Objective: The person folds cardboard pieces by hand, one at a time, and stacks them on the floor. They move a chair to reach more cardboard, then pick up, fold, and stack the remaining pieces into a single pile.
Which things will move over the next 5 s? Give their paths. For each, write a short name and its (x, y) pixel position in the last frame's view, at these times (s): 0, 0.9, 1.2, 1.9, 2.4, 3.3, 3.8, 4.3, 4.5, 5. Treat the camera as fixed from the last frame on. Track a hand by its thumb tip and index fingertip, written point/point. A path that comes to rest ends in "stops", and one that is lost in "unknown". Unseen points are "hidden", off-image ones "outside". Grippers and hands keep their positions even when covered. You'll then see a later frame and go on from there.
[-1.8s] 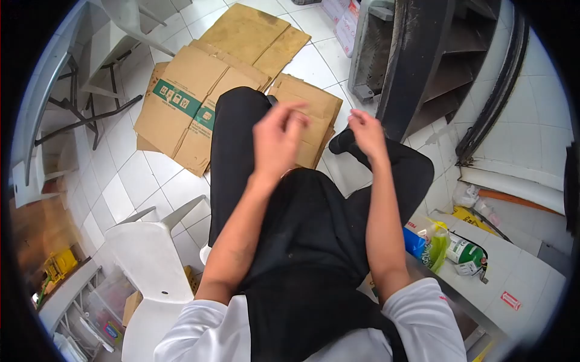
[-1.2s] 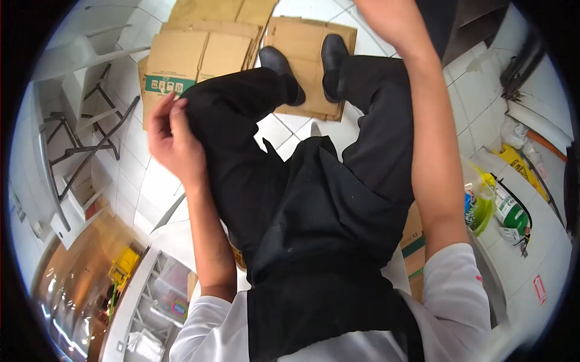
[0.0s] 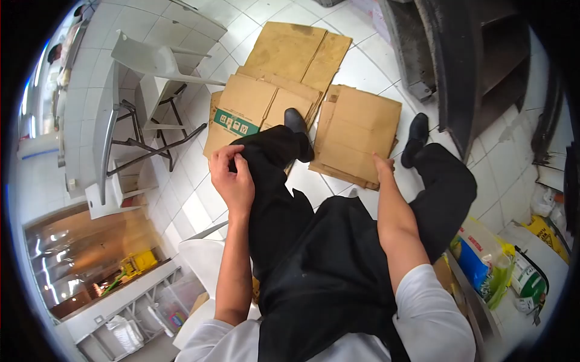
small plain folded cardboard: (359, 134) (349, 140) (348, 137) (339, 116) stops
green-striped cardboard with Cozy logo: (239, 113) (239, 113) (239, 113) (239, 113) (239, 113) (246, 119) (228, 97) (238, 118) (248, 125) (256, 107)
green-striped cardboard with smudged corner: (288, 104) (288, 104) (288, 104) (288, 104) (288, 104) (283, 107) (223, 77) (249, 89) (269, 96) (249, 88)
left hand: (238, 154)/(241, 149) (236, 138)/(239, 135) (235, 149)/(239, 145) (253, 146)/(257, 143) (253, 186)/(249, 193) (268, 152)/(274, 152) (218, 125)/(223, 122) (255, 124)/(265, 131) (289, 139)/(295, 149) (272, 134)/(266, 135)
right hand: (372, 153)/(390, 161) (367, 153)/(381, 149) (364, 143)/(377, 138) (337, 140)/(337, 131) (304, 128)/(302, 120) (315, 131)/(311, 120) (331, 140)/(331, 131) (311, 119)/(307, 122) (304, 119)/(301, 121) (293, 129)/(299, 126)

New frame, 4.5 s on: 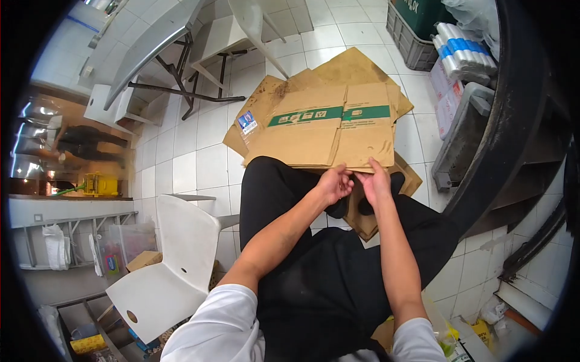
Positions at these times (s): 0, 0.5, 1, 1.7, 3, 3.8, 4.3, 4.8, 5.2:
green-striped cardboard with Cozy logo: (304, 127) (319, 116) (302, 107) (295, 46) (294, 149) (246, 137) (278, 163) (314, 156) (342, 158)
green-striped cardboard with smudged corner: (367, 125) (366, 112) (423, 114) (394, 141) stops
left hand: (344, 164)/(346, 174) (328, 149)/(319, 146) (197, 98)/(197, 93) (154, 8)/(173, 6) (285, 201)/(251, 147) (173, 190)/(177, 185) (218, 201)/(219, 190) (287, 206)/(276, 184) (324, 182)/(319, 181)
right hand: (370, 156)/(361, 155) (358, 159)/(360, 158) (396, 168)/(397, 163) (354, 182)/(372, 149) (284, 180)/(291, 186) (352, 70)/(358, 73) (240, 232)/(239, 219) (285, 219)/(294, 201) (347, 202)/(348, 206)

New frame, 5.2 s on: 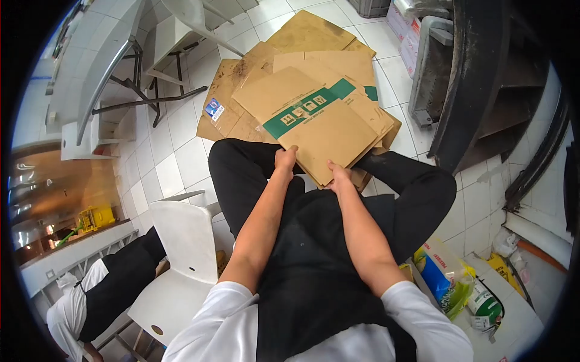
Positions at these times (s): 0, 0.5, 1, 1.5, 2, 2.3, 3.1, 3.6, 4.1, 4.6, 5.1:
green-striped cardboard with Cozy logo: (313, 118) (323, 85) (345, 94) (323, 83) (320, 120) (313, 103) (314, 131) (235, 123) (189, 227) (189, 242) (183, 230)
green-striped cardboard with smudged corner: (349, 71) (349, 71) (301, 62) (391, 74) (371, 120) (335, 111) (363, 115) (279, 75) (184, 158) (184, 188) (175, 174)
left hand: (298, 145)/(293, 146) (311, 122)/(318, 120) (283, 126)/(271, 131) (304, 123)/(310, 123) (314, 148)/(314, 144) (322, 158)/(309, 140) (293, 152)/(293, 145) (232, 192)/(215, 168) (196, 273)/(200, 264) (219, 256)/(208, 253) (249, 141)/(247, 141)
right hand: (326, 159)/(329, 163) (362, 124)/(364, 116) (378, 115)/(375, 110) (340, 119)/(334, 115) (341, 162)/(337, 165) (372, 141)/(358, 139) (360, 153)/(361, 154) (334, 141)/(322, 134) (206, 230)/(207, 222) (221, 241)/(228, 239) (375, 91)/(372, 92)

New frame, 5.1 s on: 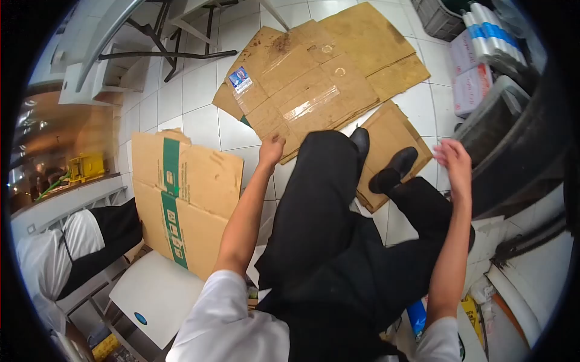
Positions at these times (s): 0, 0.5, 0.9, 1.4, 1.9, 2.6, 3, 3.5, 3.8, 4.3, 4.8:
stained cardboard with blue label: (299, 86) (304, 94) (316, 86) (320, 67) (344, 83) (360, 95) (384, 96) (392, 93) (388, 84) (407, 123) (452, 135)
left hand: (282, 139)/(277, 136) (279, 142)/(276, 149) (294, 130)/(296, 131) (312, 100)/(318, 101) (339, 125)/(334, 138) (309, 88)/(302, 91) (359, 145)/(357, 141) (356, 111)/(358, 90) (362, 68)/(363, 67) (412, 207)/(428, 194) (420, 168)/(418, 144)
right hand: (444, 146)/(439, 143) (424, 147)/(420, 141) (401, 148)/(398, 140) (364, 102)/(368, 78) (386, 123)/(387, 120) (398, 149)/(398, 142) (373, 118)/(368, 125) (378, 116)/(376, 116) (394, 110)/(389, 108) (425, 174)/(420, 164) (426, 221)/(433, 203)

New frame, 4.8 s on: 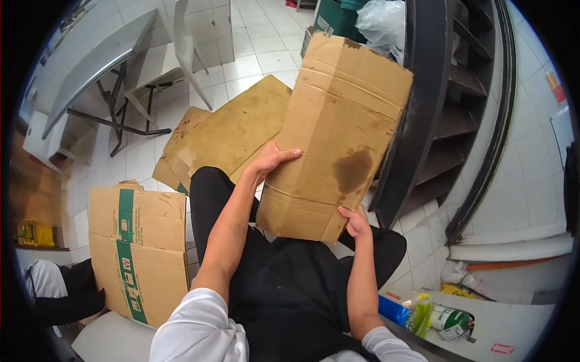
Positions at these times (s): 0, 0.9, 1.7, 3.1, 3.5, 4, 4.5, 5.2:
stained cardboard with blue label: (333, 140) (329, 155) (316, 196) (305, 181) stops
left hand: (304, 154)/(303, 147) (307, 162)/(315, 163) (304, 213)/(302, 199) (319, 201)/(322, 190) (329, 218)/(332, 211) (334, 223)/(338, 216) (309, 221)/(311, 215) (203, 203)/(207, 207)
right hand: (340, 209)/(341, 195) (368, 203)/(366, 196) (316, 245)/(316, 241) (273, 204)/(270, 199) (266, 193)/(264, 190) (296, 206)/(295, 205) (284, 227)/(281, 220) (358, 174)/(357, 171)

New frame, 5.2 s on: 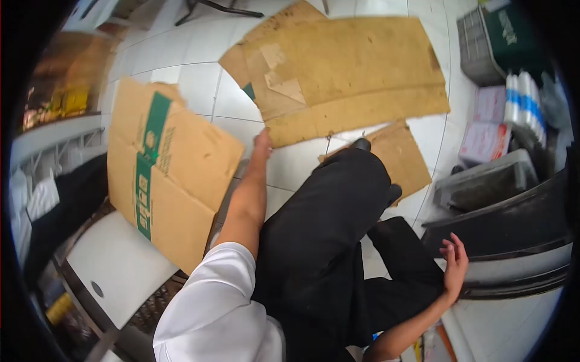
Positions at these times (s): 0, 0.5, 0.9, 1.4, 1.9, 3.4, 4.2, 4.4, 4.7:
large yellowish cardboard sheet: (344, 77) (310, 94) (350, 88) (361, 71) (366, 97) (398, 123) (457, 161) (451, 156) (446, 192)
left hand: (269, 124)/(270, 129) (270, 108)/(265, 115) (297, 99)/(295, 102) (303, 105)/(300, 107) (288, 133)/(287, 140) (424, 292)/(421, 264) (416, 158)/(413, 121) (403, 169)/(386, 143) (393, 314)/(394, 287)
right hand: (455, 243)/(455, 232) (453, 238)/(453, 230) (454, 237)/(454, 222) (432, 250)/(435, 234) (442, 243)/(444, 231) (452, 247)/(458, 242) (469, 277)/(474, 265) (466, 262)/(473, 254) (472, 209)/(468, 197)

